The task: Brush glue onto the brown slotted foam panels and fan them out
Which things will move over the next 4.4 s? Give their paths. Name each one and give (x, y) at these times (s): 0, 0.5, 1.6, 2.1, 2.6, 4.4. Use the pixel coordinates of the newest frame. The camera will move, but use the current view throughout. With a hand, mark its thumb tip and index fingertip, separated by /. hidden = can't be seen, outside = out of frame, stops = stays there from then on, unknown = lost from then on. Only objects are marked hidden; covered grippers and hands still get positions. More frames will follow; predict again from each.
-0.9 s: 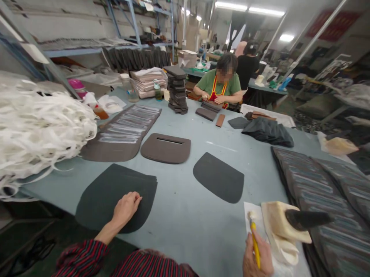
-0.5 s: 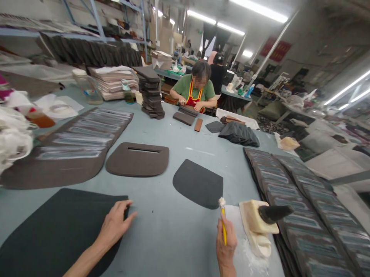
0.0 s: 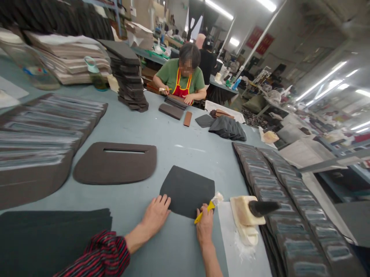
yellow-handled glue brush: (207, 210) (186, 182) (147, 142) (155, 159) (129, 141) (100, 151)
small dark rounded panel: (187, 191) (182, 197) stops
left hand: (168, 209)/(171, 199) (135, 189)/(139, 193) (111, 182)/(116, 174) (113, 182)/(116, 174) (112, 181)/(115, 173) (119, 175)/(124, 169)
right hand: (199, 211)/(200, 210) (176, 187)/(182, 181) (144, 138)/(146, 142) (154, 156)/(155, 161) (126, 138)/(126, 140) (98, 149)/(96, 149)

